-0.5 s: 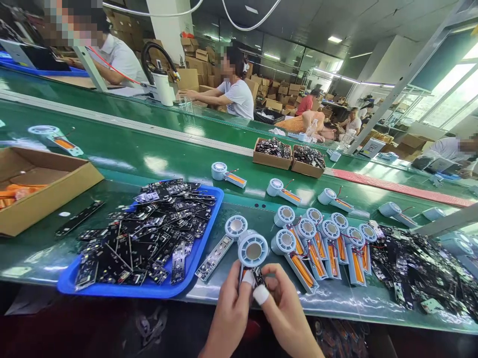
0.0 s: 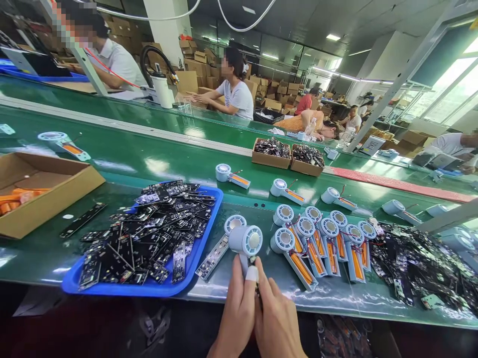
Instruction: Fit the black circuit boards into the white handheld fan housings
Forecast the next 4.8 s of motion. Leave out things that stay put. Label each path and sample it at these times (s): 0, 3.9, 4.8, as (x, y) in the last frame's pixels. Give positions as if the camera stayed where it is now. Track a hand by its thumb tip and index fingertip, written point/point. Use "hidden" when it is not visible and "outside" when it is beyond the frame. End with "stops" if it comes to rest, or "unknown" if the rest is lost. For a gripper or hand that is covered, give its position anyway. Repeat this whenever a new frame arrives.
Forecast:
white handheld fan housing: (246, 251) (311, 166) (311, 166)
white handheld fan housing: (231, 176) (238, 200) (235, 247)
white handheld fan housing: (286, 191) (320, 193) (259, 236)
left hand: (248, 268)/(242, 252) (238, 214)/(245, 202) (174, 237)/(186, 231)
right hand: (259, 291)/(252, 258) (310, 173)/(312, 171) (263, 246)/(260, 228)

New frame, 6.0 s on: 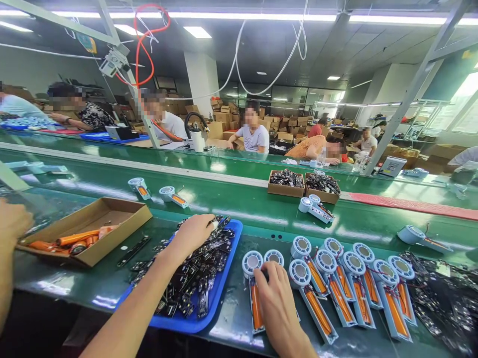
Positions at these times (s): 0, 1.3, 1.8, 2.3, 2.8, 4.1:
white handheld fan housing: (255, 282) (251, 281) (252, 295) (249, 291) (247, 303) (247, 294)
black circuit board: hidden (228, 310) (231, 308) (226, 310) (217, 320) (231, 312)
left hand: (214, 223)/(213, 230) (239, 315)/(240, 309) (244, 308)/(242, 298) (242, 307)/(239, 301) (231, 311)/(224, 302) (228, 322)/(237, 312)
right hand: (264, 281)/(253, 276) (258, 298)/(250, 302) (255, 304)/(241, 296) (262, 305)/(243, 298) (247, 309)/(235, 309) (246, 308)/(243, 318)

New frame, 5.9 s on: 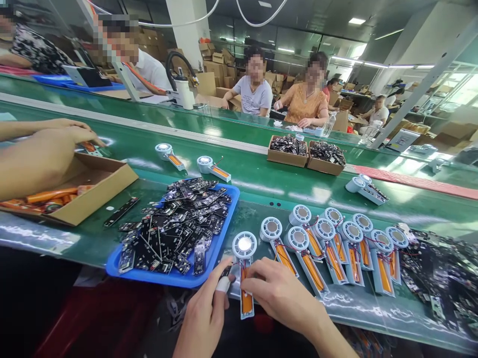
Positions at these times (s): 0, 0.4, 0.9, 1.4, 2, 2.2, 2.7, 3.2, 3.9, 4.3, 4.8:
white handheld fan housing: (245, 266) (244, 268) (245, 264) (245, 264) (243, 264) (241, 264) (244, 265) (246, 254) (244, 267) (245, 266) (245, 261)
black circuit board: (226, 273) (226, 272) (228, 268) (224, 280) (213, 289) (213, 286) (221, 281) (226, 278) (230, 270) stops
left hand: (222, 282)/(231, 261) (222, 287)/(236, 281) (224, 285)/(237, 276) (225, 283)/(229, 266) (223, 279)/(234, 267) (222, 278)/(233, 265) (224, 285)/(233, 263) (227, 283)/(233, 263) (228, 287)/(241, 273) (234, 285)/(240, 277) (229, 287)/(237, 277)
right hand: (248, 285)/(240, 289) (244, 286)/(235, 292) (239, 269)/(230, 273) (244, 267)/(238, 273) (245, 263)/(234, 264) (244, 262)/(231, 265) (247, 274)/(241, 260) (250, 277)/(235, 259) (241, 274)/(239, 265) (248, 290)/(236, 272) (249, 286)/(232, 276)

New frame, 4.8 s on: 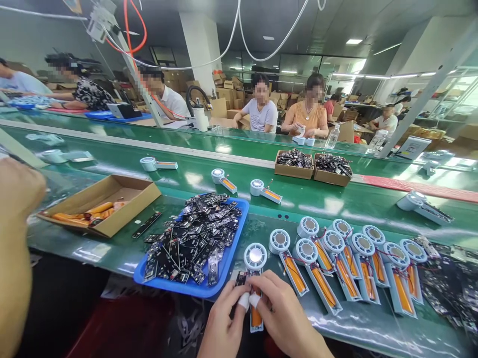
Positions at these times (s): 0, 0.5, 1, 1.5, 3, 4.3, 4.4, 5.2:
black circuit board: (240, 281) (238, 284) (235, 287) (232, 292) (230, 290) (231, 289) (231, 290) (247, 312)
left hand: (240, 298)/(248, 289) (230, 298)/(251, 269) (232, 295)/(243, 273) (234, 291)/(239, 277) (240, 288)/(248, 280) (244, 292)/(248, 285) (244, 292)/(247, 286) (233, 294)/(243, 274)
right hand: (260, 298)/(243, 286) (264, 267)/(252, 267) (254, 270)/(242, 270) (256, 275)/(245, 279) (253, 278)/(241, 279) (248, 283)/(245, 290) (248, 285)/(245, 290) (249, 287)/(245, 285)

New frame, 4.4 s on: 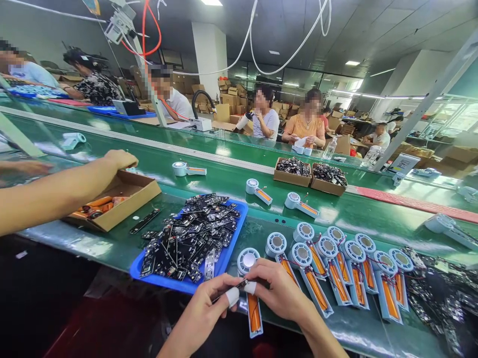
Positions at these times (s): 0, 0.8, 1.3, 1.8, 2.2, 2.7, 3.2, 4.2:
white handheld fan housing: (251, 280) (252, 276) (253, 276) (250, 272) (248, 270) (249, 268) (249, 281) (249, 261)
black circuit board: (228, 289) (242, 311) (266, 323) (266, 314) (267, 314) (280, 285) (262, 303) (259, 282)
left hand: (240, 291)/(243, 286) (230, 292)/(239, 275) (253, 290)/(255, 280) unknown
right hand: (245, 285)/(241, 289) (246, 286)/(242, 285) (247, 299)/(247, 300) (261, 281)/(257, 283) (260, 290)/(259, 282) (273, 283)/(266, 274) (243, 307)/(260, 333) (259, 292)/(257, 268)

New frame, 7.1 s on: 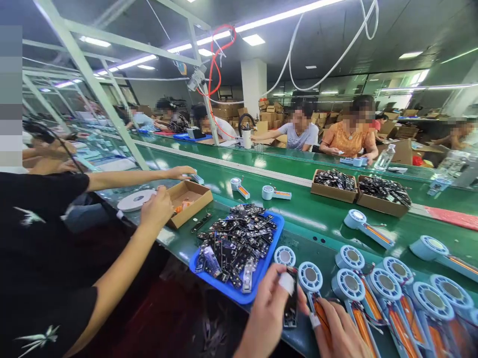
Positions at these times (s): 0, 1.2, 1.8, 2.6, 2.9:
white handheld fan housing: (314, 291) (316, 299) (314, 301) (315, 297) (309, 305)
black circuit board: (291, 298) (314, 315) (293, 312) (296, 310) (284, 303)
left hand: (284, 271)/(291, 271) (323, 325)/(326, 318) (310, 315)/(308, 322) (307, 312)/(313, 311) (298, 301)/(300, 297)
right hand: (318, 317)/(313, 301) (330, 302)/(317, 298) (333, 313)/(311, 306) (323, 295)/(318, 302) (319, 310)/(309, 308)

